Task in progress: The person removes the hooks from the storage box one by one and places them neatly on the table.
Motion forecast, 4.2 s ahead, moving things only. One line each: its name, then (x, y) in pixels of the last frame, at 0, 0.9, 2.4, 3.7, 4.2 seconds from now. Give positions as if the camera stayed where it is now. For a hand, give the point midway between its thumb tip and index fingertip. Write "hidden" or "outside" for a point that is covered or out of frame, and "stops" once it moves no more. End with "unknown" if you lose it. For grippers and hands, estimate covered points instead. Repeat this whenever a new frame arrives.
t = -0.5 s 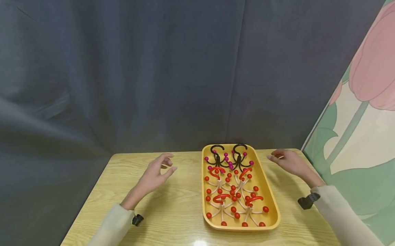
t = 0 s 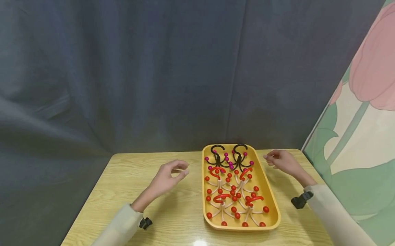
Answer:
left hand: (193, 169) (219, 192) (226, 198) (227, 195) (227, 193)
right hand: (269, 157) (263, 160) stops

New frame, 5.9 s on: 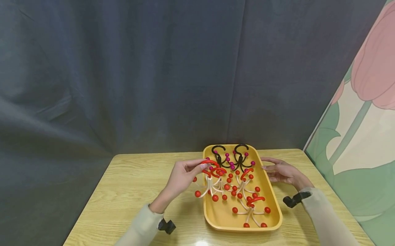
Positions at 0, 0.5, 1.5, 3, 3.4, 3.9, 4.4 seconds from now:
red and white multi-prong hook: (210, 180) (197, 171) (186, 164) (186, 163) (186, 164) (186, 164) hidden
left hand: (213, 163) (200, 155) (188, 151) (187, 151) (187, 151) (193, 147) (212, 157)

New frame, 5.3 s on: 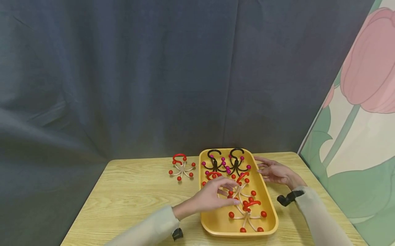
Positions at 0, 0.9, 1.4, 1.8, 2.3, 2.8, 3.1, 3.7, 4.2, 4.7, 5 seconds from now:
red and white multi-prong hook: (248, 214) (248, 214) (247, 214) (248, 214) (247, 214) (247, 213) (247, 212) (246, 211) (245, 209) (239, 201) (230, 198)
left hand: (243, 194) (261, 202) (260, 202) (259, 203) (258, 202) (256, 200) (256, 200) (255, 198) (254, 195) (246, 187) (236, 183)

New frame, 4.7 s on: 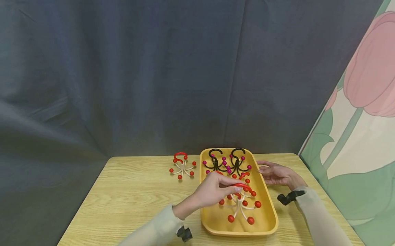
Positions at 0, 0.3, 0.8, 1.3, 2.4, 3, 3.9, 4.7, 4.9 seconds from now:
red and white multi-prong hook: (240, 201) (231, 198) (213, 183) (191, 171) (168, 166) (164, 164) stops
left hand: (248, 187) (238, 183) (216, 168) (193, 155) (170, 153) (166, 152) stops

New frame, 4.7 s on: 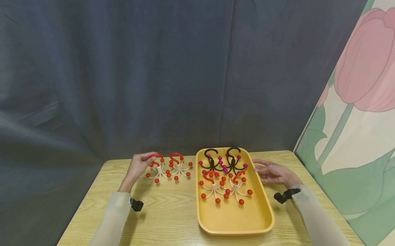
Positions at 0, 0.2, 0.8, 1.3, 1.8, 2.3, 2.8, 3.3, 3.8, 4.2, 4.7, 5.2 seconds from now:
left hand: (161, 155) (160, 155) (161, 154) (164, 149) (182, 155) (199, 161) (211, 163) (216, 166) (218, 170) stops

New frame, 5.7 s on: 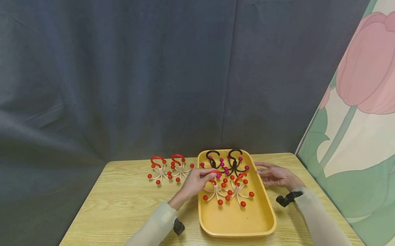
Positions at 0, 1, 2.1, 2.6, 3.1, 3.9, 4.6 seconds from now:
red and white multi-prong hook: (216, 187) (213, 182) (195, 175) (184, 178) (181, 180) (181, 184) (181, 186)
left hand: (222, 173) (219, 166) (200, 161) (188, 163) (185, 166) (185, 170) (185, 171)

